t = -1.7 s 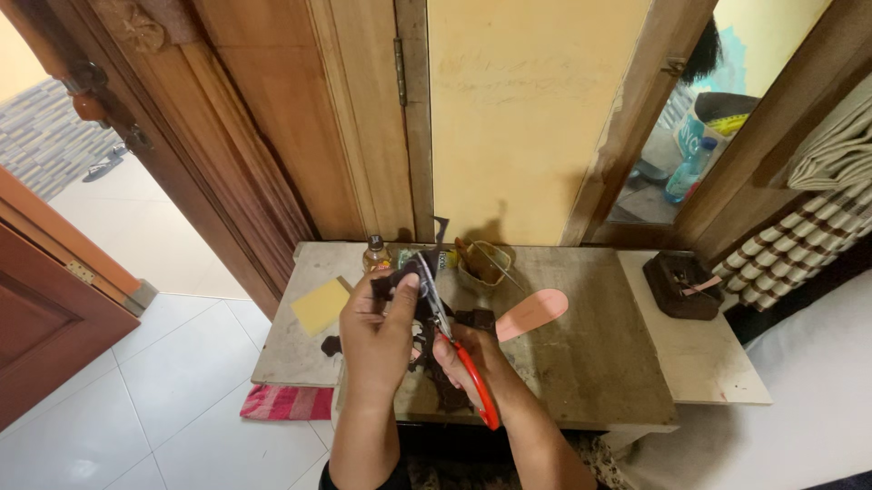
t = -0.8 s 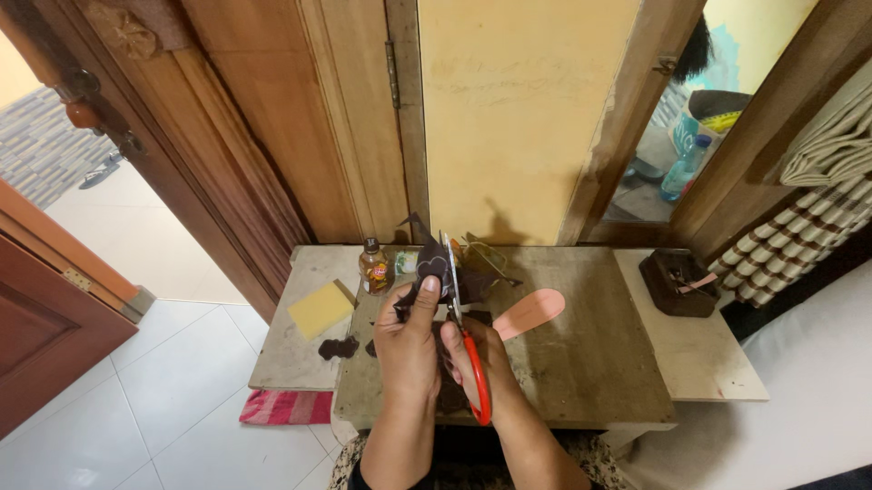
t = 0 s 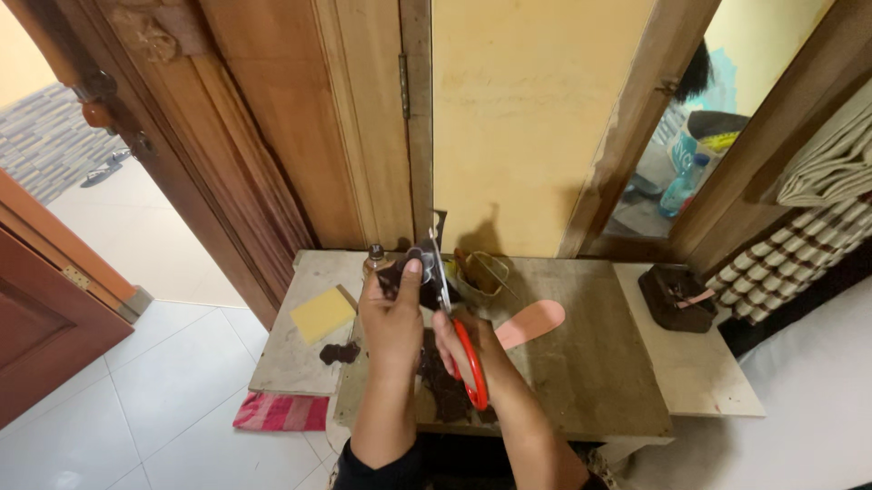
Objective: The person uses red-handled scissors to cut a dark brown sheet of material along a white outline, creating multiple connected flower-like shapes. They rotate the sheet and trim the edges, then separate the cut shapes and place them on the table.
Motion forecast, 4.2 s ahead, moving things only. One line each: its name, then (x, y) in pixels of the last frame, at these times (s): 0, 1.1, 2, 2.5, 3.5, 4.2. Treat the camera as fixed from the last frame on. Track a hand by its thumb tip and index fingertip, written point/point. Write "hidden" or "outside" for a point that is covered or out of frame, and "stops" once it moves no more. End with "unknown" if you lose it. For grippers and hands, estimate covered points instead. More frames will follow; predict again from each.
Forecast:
red-handled scissors: (451, 317) (444, 324) (452, 332) stops
small dark brown flower piece: (416, 268) (399, 274) (418, 269) (418, 265) (405, 270) (414, 275)
left hand: (412, 265)/(416, 264) (399, 268)/(402, 270) (420, 274)/(421, 275) (419, 273)/(418, 276) (407, 271)/(401, 264) (419, 282)/(419, 285)
right hand: (438, 315)/(443, 343) (431, 320)/(439, 350) (442, 326)/(438, 359) (441, 327)/(432, 355) (438, 341)/(444, 364) (441, 335)/(446, 362)

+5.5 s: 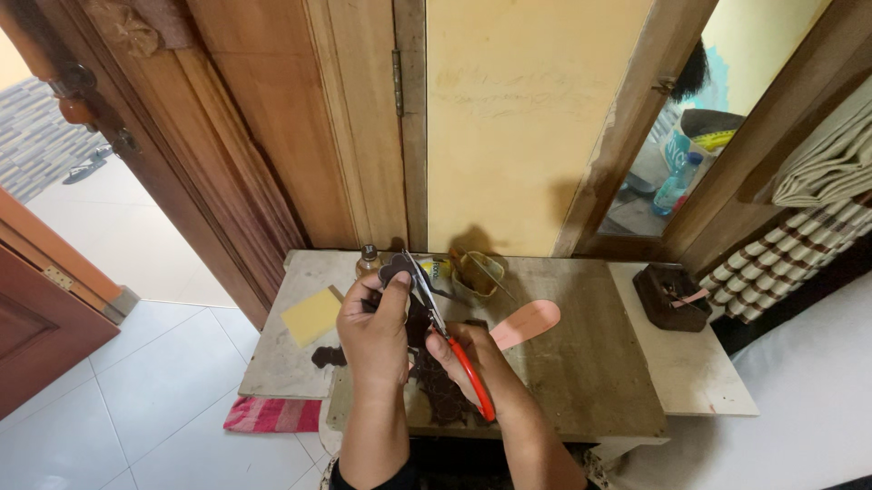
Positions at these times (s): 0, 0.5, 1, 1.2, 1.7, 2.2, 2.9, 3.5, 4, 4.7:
red-handled scissors: (446, 336) (446, 332) (446, 335) (444, 333) (445, 337) (444, 336) (444, 342) (451, 345) (495, 322) (509, 318)
small dark brown flower piece: (396, 271) (414, 279) (420, 281) (417, 280) (415, 282) (410, 281) (406, 282) (397, 287) (415, 293) (342, 325)
left hand: (399, 277)/(402, 275) (417, 285)/(417, 286) (420, 288)/(422, 296) (416, 287)/(418, 292) (410, 286)/(412, 296) (404, 284)/(408, 296) (402, 282)/(413, 291) (398, 281)/(403, 292) (416, 291)/(411, 304) (351, 311)/(329, 322)
right hand: (431, 339)/(435, 355) (434, 335)/(437, 354) (436, 332)/(432, 357) (433, 330)/(431, 357) (437, 335)/(433, 363) (434, 335)/(432, 363) (433, 342)/(432, 372) (437, 348)/(449, 377) (450, 333)/(468, 329) (471, 329)/(490, 329)

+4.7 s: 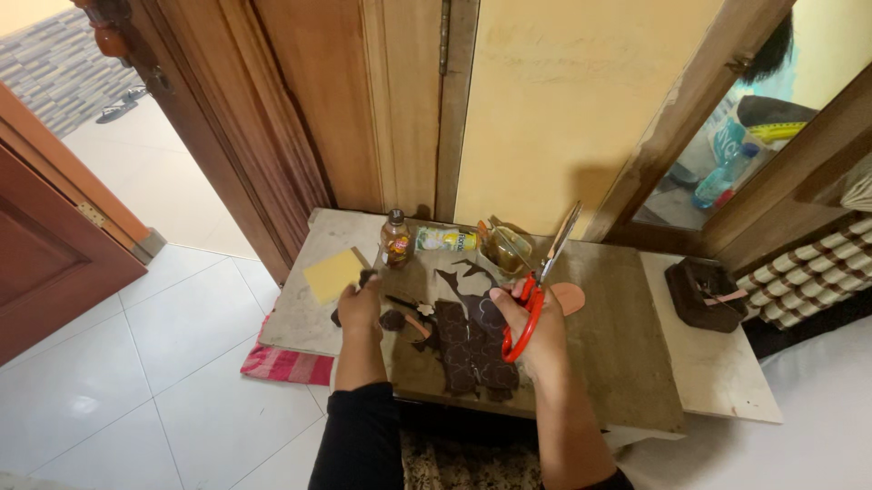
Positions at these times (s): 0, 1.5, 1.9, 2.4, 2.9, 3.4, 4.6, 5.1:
red-handled scissors: (535, 286) (528, 307) (507, 331) (511, 316) (511, 317) (503, 315) (494, 307) (492, 310)
small dark brown flower piece: (367, 279) hidden hidden hidden hidden hidden (385, 292) hidden
dark brown pronged sheet with flower outline: (480, 302) (449, 231) (404, 222) (455, 230) (452, 233) (446, 233) (450, 241) (440, 234)
left hand: (376, 266)/(354, 275) (456, 241)/(449, 230) (415, 231)/(405, 219) (471, 246)/(461, 235) (468, 247)/(460, 236) (460, 243)/(453, 228) (463, 248)/(453, 254) (450, 245)/(445, 235)
right hand: (496, 293)/(515, 295) (485, 324)/(506, 331) (483, 352)/(500, 349) (490, 323)/(491, 326) (496, 314)/(492, 333) (485, 314)/(493, 335) (476, 303)/(469, 319) (472, 308)/(465, 320)

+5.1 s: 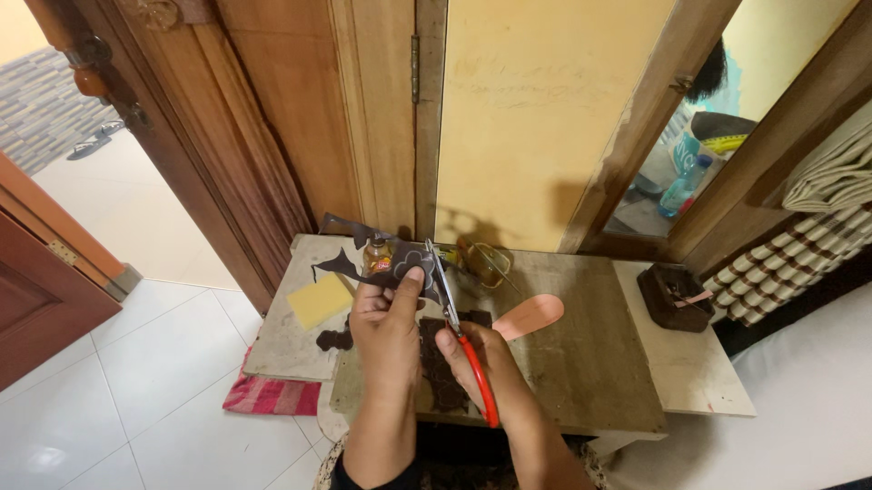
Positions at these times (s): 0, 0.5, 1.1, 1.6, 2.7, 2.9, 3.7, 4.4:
left hand: (415, 273)/(410, 264) (413, 274)/(410, 261) (410, 272)/(419, 272) (406, 271)/(415, 266) (410, 276)/(420, 276) (407, 276)/(418, 282) (419, 282)/(423, 282) (421, 273)/(423, 272)
right hand: (438, 333)/(434, 344) (438, 334)/(437, 350) (436, 337)/(439, 355) (436, 338)/(440, 356) (438, 347)/(448, 363) (437, 347)/(445, 360) (447, 342)/(450, 366) (447, 338)/(449, 359)

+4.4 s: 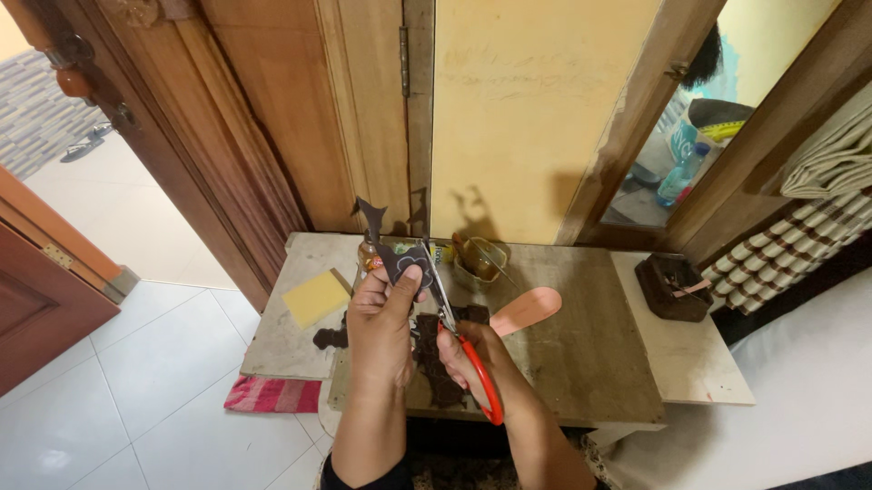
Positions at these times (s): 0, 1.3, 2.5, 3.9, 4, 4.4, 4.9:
right hand: (443, 334)/(445, 355) (438, 327)/(431, 342) (435, 329)/(438, 351) (440, 328)/(442, 344) (440, 327)/(438, 342) (438, 328)/(436, 343) (434, 333)/(443, 350)

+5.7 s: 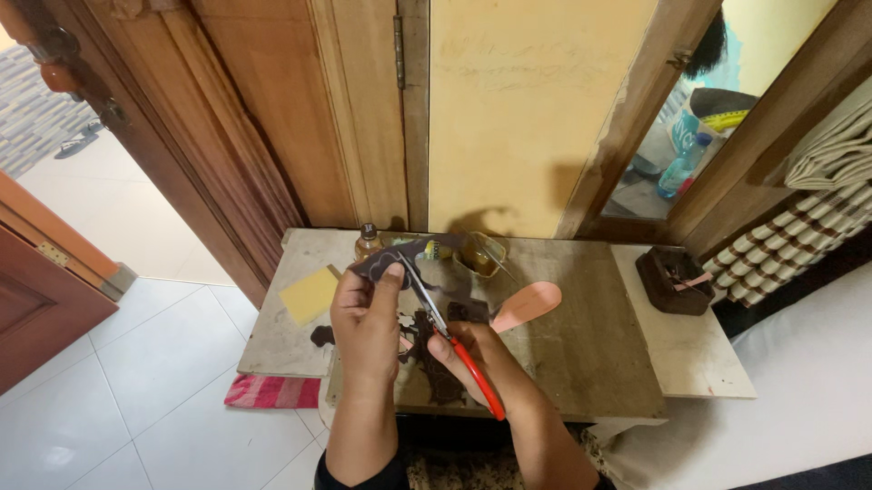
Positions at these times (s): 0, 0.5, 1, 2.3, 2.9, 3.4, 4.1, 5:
red-handled scissors: (448, 338) (459, 333) (457, 330) (451, 337) (459, 327) (463, 318) (476, 257) (463, 308)
dark brown pronged sheet with flower outline: (388, 263) (414, 271) (414, 270) (405, 263) (414, 262) (416, 250) (439, 190) (413, 229)
left hand: (391, 267)/(394, 263) (421, 277)/(416, 275) (421, 274)/(416, 273) (412, 270)/(407, 266) (422, 268)/(419, 262) (419, 253)/(416, 252) (443, 202)/(438, 194) (415, 242)/(407, 235)
right hand: (432, 340)/(437, 354) (445, 334)/(446, 352) (444, 331)/(447, 354) (436, 342)/(438, 357) (449, 329)/(446, 354) (451, 317)/(455, 345) (462, 250)/(464, 284) (445, 307)/(452, 327)

